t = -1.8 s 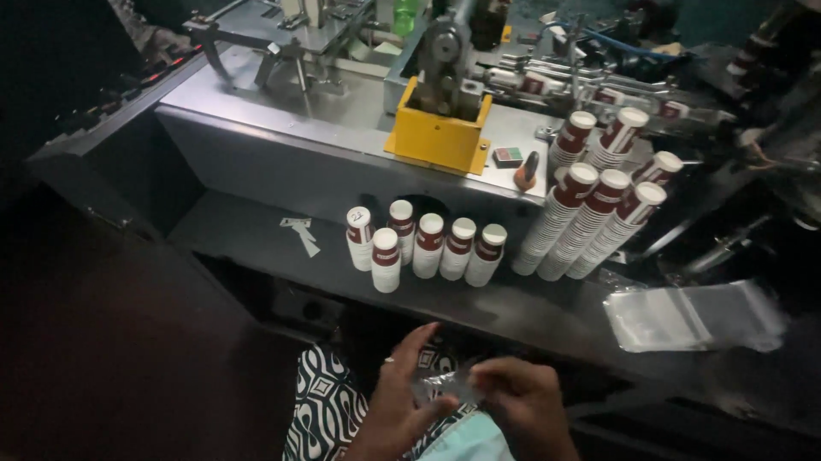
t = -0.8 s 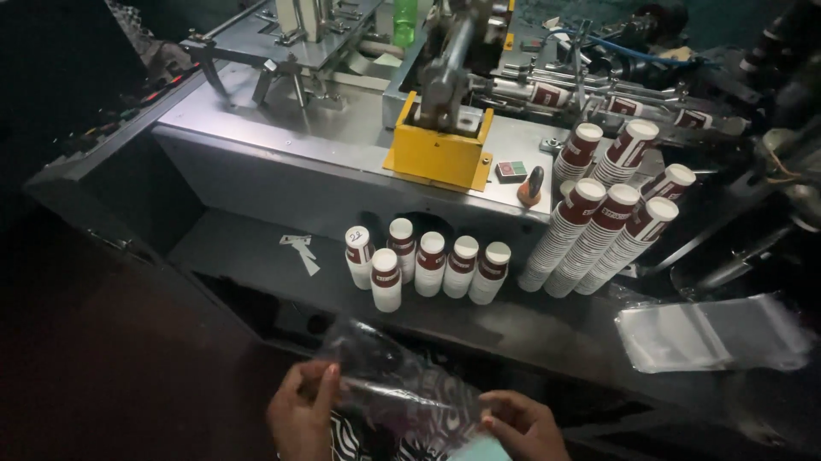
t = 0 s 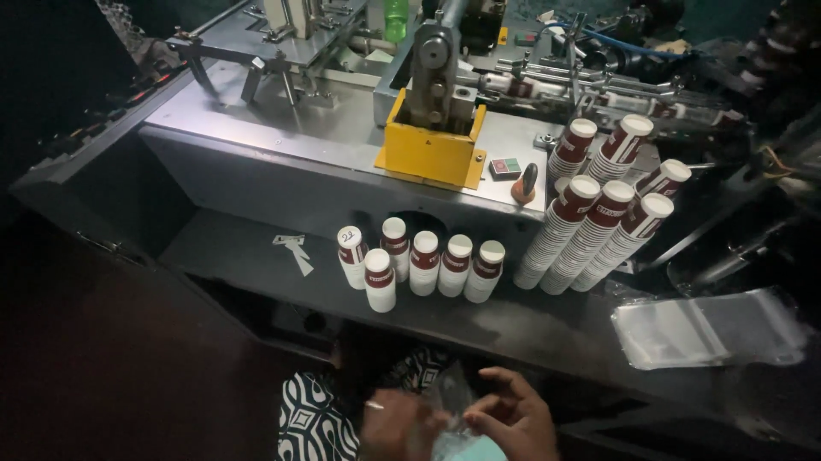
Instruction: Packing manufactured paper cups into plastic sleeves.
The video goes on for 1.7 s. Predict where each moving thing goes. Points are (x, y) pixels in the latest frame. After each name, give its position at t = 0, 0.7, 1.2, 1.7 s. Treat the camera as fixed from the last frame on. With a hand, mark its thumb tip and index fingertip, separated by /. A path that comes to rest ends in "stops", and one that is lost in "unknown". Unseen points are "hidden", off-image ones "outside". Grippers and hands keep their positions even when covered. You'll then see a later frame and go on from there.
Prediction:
left hand: (439, 408)/(426, 398) (454, 425)/(458, 414) (444, 416)/(448, 407) (403, 396)/(401, 389)
right hand: (472, 412)/(482, 374) (481, 421)/(483, 383) (472, 417)/(458, 399) unknown

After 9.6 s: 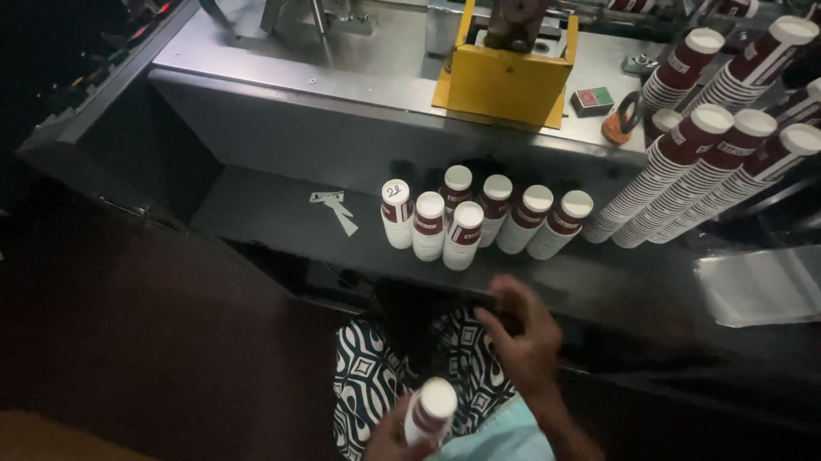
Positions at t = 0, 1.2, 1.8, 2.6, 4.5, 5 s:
short stack of paper cups: hidden (433, 350) (437, 332) (506, 248) (492, 248) (492, 248)
small stack of paper cups: hidden hidden hidden (454, 340) (515, 275) (515, 275)
long stack of paper cups: hidden hidden hidden hidden outside (556, 384)
right hand: (480, 319)/(491, 292) (478, 280)/(518, 247) (468, 331)/(487, 289) (488, 287)/(524, 261) outside outside

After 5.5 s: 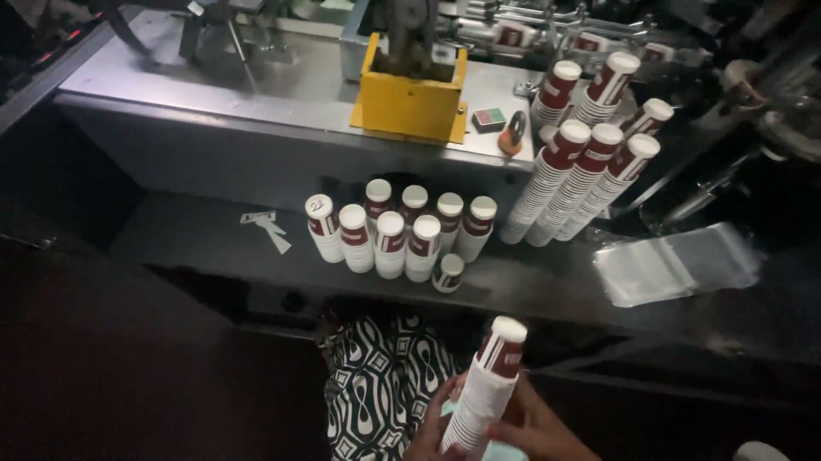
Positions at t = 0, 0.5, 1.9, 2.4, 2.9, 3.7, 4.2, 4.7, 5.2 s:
long stack of paper cups: (485, 391) (447, 417) (453, 418) (463, 443) outside (468, 380) (515, 268) stops
short stack of paper cups: hidden (475, 249) (447, 261) stops
short stack of paper cups: hidden hidden hidden (492, 276) (482, 250) (482, 267) stops
left hand: outside/(448, 412) (449, 429)/(452, 400) (442, 436)/(445, 418) unknown
right hand: (504, 401)/(496, 347) (450, 279)/(468, 254) (446, 425)/(450, 381) (468, 309)/(489, 285) (479, 268)/(512, 227) (463, 405)/(462, 352) (498, 299)/(515, 274) (513, 279)/(543, 230) (539, 276)/(580, 228)

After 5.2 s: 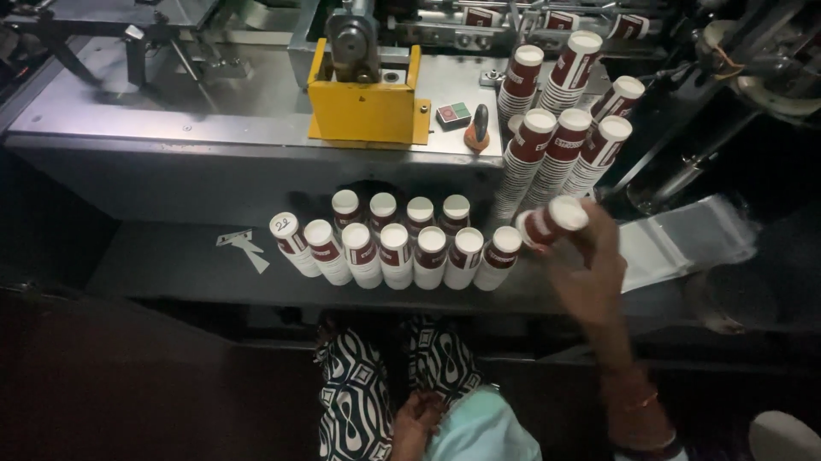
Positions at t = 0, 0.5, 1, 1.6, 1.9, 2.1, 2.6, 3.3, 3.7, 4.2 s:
tall stack of paper cups: (589, 169) (577, 169) (612, 227) (544, 401) (590, 280) (534, 259) stops
small stack of paper cups: (552, 223) (518, 272) (518, 272) (518, 272) (518, 272) hidden hidden hidden hidden hidden
short stack of paper cups: hidden hidden hidden hidden (494, 411) (490, 419) (478, 414) (497, 379) (555, 325) (559, 263)
left hand: (435, 406)/(437, 396) (417, 395)/(426, 392) (472, 384)/(467, 359) (501, 420)/(520, 419) (500, 429)/(491, 403) (496, 436)/(488, 408) (486, 431)/(479, 407) (497, 382)/(492, 368) (498, 376)/(478, 345) (464, 398)/(461, 394)
right hand: (525, 261)/(563, 208) (556, 218)/(589, 191) (557, 288)/(574, 262) (550, 442)/(533, 349) (544, 315)/(577, 281) (521, 278)/(538, 254) (522, 274)/(559, 223) (524, 348)/(522, 316) (524, 355)/(542, 314) (580, 227)/(596, 206)

